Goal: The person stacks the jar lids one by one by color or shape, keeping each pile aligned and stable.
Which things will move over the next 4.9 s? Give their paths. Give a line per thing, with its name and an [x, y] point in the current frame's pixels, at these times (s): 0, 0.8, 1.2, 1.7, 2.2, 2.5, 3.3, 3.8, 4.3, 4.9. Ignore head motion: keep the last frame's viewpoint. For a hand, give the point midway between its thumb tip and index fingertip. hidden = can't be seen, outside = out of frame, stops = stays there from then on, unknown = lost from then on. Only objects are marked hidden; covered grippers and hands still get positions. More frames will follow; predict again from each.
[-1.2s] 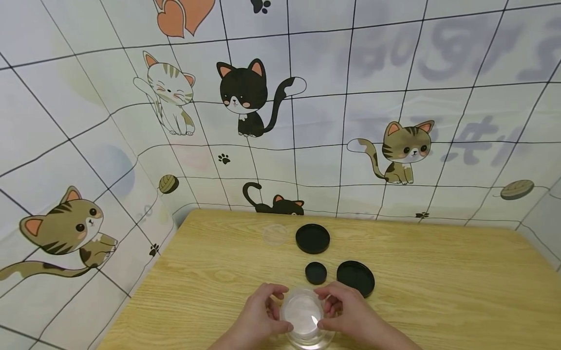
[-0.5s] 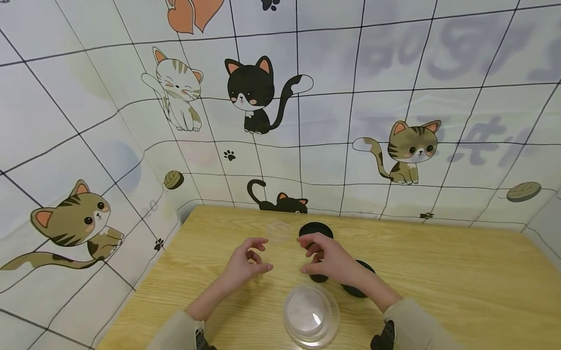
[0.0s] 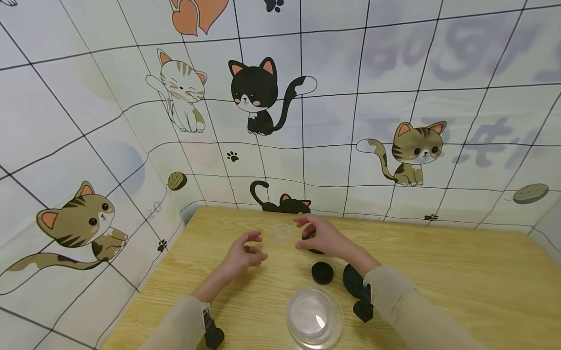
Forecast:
small clear lid: [282, 233] [281, 234] [280, 233] [280, 233] [274, 234] [272, 235] [273, 241] [276, 242] [283, 247] [300, 280]
left hand: [267, 244] [271, 234] [272, 234] [272, 235] [266, 235] [266, 235] [269, 243] [273, 243] [279, 250] [294, 281]
right hand: [298, 232] [291, 227] [292, 228] [291, 231] [284, 233] [283, 236] [285, 243] [288, 242] [297, 248] [316, 281]

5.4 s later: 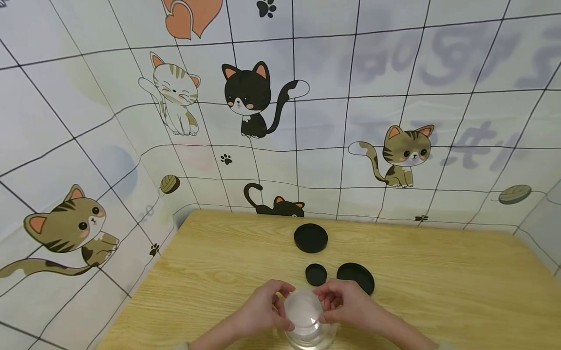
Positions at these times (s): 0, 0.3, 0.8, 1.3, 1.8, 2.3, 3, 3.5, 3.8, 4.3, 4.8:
left hand: [297, 308] [299, 312] [299, 315] [298, 315] [298, 306] [296, 256] [298, 239] [300, 239] [302, 240] [305, 242] [307, 243]
right hand: [318, 306] [319, 310] [318, 313] [316, 312] [320, 297] [336, 245] [329, 239] [326, 241] stops

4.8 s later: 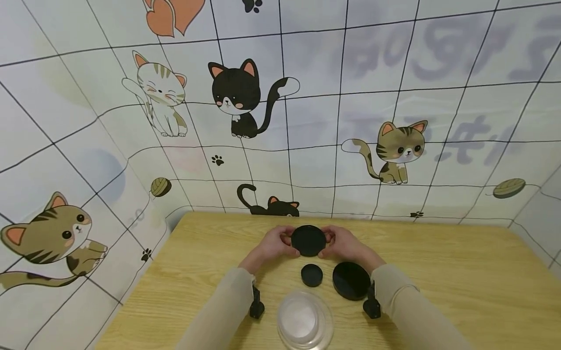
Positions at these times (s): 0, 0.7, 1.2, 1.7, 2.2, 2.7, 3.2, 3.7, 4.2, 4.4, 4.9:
large black lid: [309, 240] [313, 244] [334, 258] [355, 280] [375, 307] [385, 323] [389, 332] stops
left hand: [302, 243] [305, 245] [322, 259] [341, 279] [360, 306] [373, 326] [379, 336] [376, 335] unknown
right hand: [323, 243] [329, 247] [354, 259] [377, 281] [397, 306] [408, 327] [416, 337] [409, 337] [412, 335] [416, 324] [392, 277]

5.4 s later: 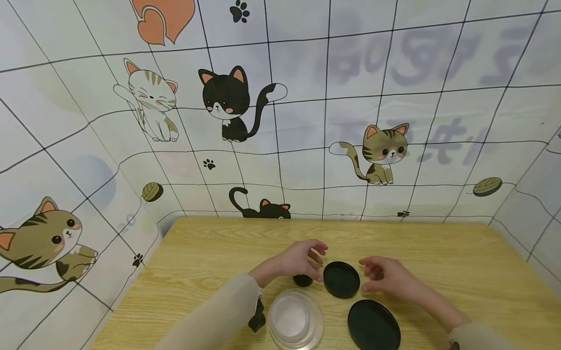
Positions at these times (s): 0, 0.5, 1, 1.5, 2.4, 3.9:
medium black lid: [341, 280] [340, 278] [343, 276] [344, 275] [368, 298] [375, 323]
left hand: [329, 264] [332, 269] [335, 273] [336, 273] [356, 295] [364, 325]
right hand: [363, 275] [359, 277] [359, 279] [359, 276] [387, 296] [393, 325]

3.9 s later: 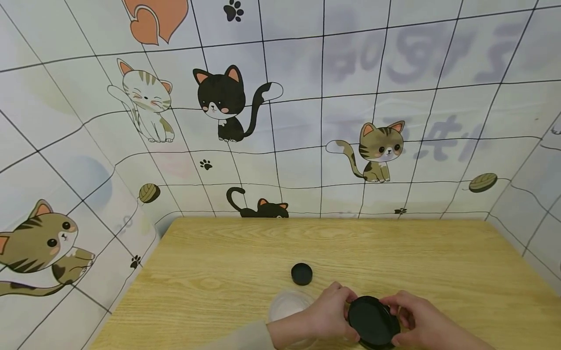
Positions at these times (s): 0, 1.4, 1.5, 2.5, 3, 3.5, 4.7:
small black lid: [302, 274] [302, 274] [302, 274] [302, 274] [302, 274] [303, 274] [318, 273]
left hand: [362, 322] [353, 305] [347, 295] [293, 264] [296, 270] [301, 272] [316, 273]
right hand: [391, 322] [386, 311] [382, 302] [320, 271] [315, 276] [313, 277] [327, 273]

